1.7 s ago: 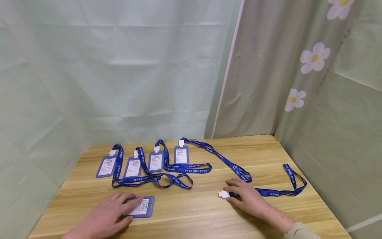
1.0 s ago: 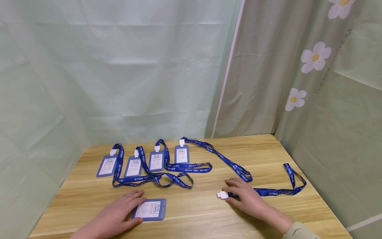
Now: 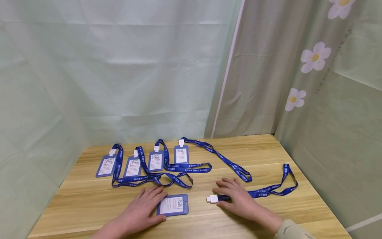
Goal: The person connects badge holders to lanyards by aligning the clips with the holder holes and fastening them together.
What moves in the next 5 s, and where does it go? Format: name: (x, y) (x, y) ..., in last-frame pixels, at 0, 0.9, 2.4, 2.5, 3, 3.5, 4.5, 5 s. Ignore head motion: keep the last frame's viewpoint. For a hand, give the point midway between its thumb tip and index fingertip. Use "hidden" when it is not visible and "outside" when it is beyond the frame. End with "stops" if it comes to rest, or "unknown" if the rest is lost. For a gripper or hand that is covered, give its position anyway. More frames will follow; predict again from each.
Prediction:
blue badge holder with white card: (173, 205) (182, 203) hidden hidden hidden (182, 203) stops
blue lanyard with white clip: (263, 193) (256, 192) stops
right hand: (208, 198) (200, 200) stops

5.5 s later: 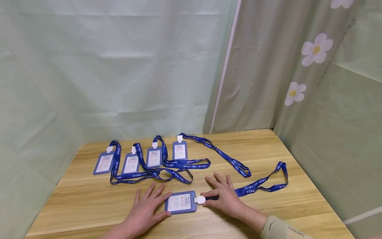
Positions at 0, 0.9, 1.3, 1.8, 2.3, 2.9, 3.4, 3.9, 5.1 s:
blue badge holder with white card: (181, 202) (180, 203) (177, 204) (176, 204) (176, 204) (188, 204) (211, 197) (217, 190) hidden
blue lanyard with white clip: (251, 188) (251, 189) (249, 189) (246, 194) (244, 194) (247, 192) (246, 188) (244, 182) hidden
left hand: (166, 204) (165, 204) (162, 207) (161, 210) (153, 220) (170, 226) (199, 221) (206, 215) unknown
right hand: (195, 201) (196, 202) (207, 202) (222, 196) (238, 198) (244, 206) (237, 201) (223, 198) unknown

